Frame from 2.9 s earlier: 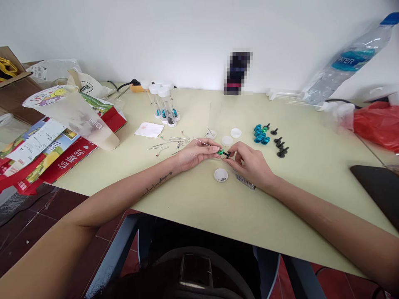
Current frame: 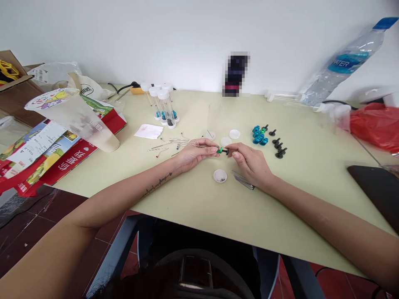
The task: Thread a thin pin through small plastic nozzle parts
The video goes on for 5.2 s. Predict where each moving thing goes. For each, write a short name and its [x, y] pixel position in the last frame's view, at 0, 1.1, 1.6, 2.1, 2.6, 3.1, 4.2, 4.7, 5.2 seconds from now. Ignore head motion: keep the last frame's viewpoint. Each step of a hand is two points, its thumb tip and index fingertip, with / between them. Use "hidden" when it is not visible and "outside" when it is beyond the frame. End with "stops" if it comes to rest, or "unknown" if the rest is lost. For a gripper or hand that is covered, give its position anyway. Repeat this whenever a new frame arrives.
right hand: [235, 153]/[227, 149] [232, 153]/[228, 155] [230, 154]/[230, 161] [230, 156]/[232, 161] [228, 158]/[229, 154] [230, 155]/[233, 162] [229, 157]/[231, 161] [227, 158]/[230, 159] [227, 158]/[229, 154]

